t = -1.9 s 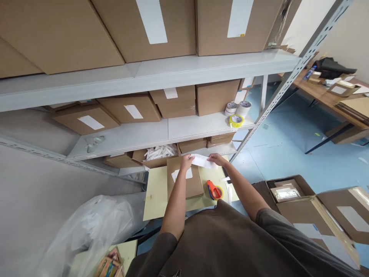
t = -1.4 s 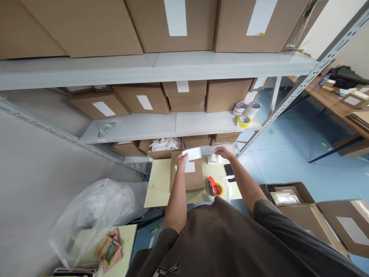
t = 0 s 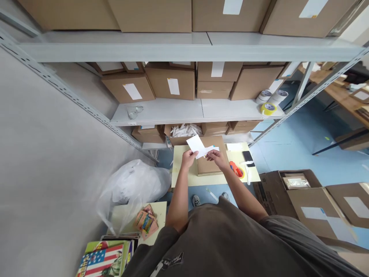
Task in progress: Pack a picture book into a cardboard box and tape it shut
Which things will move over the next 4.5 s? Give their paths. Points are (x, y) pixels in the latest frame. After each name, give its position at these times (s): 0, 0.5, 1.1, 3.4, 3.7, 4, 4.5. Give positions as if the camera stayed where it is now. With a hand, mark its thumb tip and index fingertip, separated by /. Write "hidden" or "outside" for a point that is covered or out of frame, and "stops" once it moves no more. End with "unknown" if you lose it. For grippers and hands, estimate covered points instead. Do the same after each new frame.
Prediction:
white shipping label: (196, 145) (208, 150) (232, 149) (197, 141) (214, 145) (221, 155) (222, 160)
left hand: (199, 152)/(198, 152) (209, 151)/(204, 147) (230, 147)/(229, 150) (198, 149)/(198, 148) (211, 151)/(207, 148) (220, 158)/(218, 162) (220, 163)/(219, 167)
right hand: (207, 152)/(208, 156) (218, 152)/(216, 155) (240, 151)/(236, 154) (198, 144)/(199, 148) (212, 147)/(213, 150) (223, 160)/(225, 159) (227, 163)/(228, 161)

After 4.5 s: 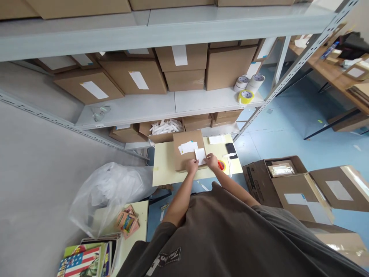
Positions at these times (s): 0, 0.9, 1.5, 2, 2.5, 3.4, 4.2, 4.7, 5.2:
taped cardboard box: (190, 150) (190, 150) (190, 152) (176, 151) (164, 153) (204, 146) (360, 253) outside (336, 253)
white shipping label: (201, 156) (201, 156) (200, 159) (171, 159) hidden hidden hidden hidden hidden
left hand: (198, 160)/(198, 164) (200, 159)/(199, 151) (190, 164)/(184, 156) unknown
right hand: (205, 159)/(207, 157) (203, 162)/(201, 155) (202, 164)/(204, 157) (173, 172)/(175, 159) (169, 167)/(174, 157) (206, 172)/(214, 161) outside outside outside

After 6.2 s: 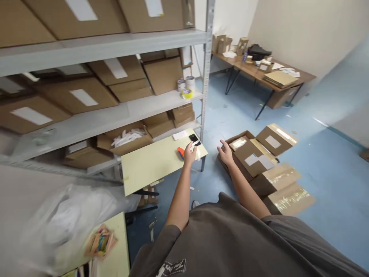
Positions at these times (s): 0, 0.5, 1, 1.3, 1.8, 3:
orange tape dispenser: (182, 153) (182, 153) (185, 153) (184, 150) (180, 130) (156, 108)
left hand: (195, 146)/(194, 142) (164, 151)/(163, 149) (173, 158)/(174, 157) (172, 153)/(173, 153) (168, 125)/(168, 123) (133, 115)/(124, 109)
right hand: (218, 147)/(219, 140) (186, 143)/(185, 138) (181, 158)/(182, 157) (183, 154)/(184, 152) (182, 135)/(182, 130) (159, 113)/(156, 107)

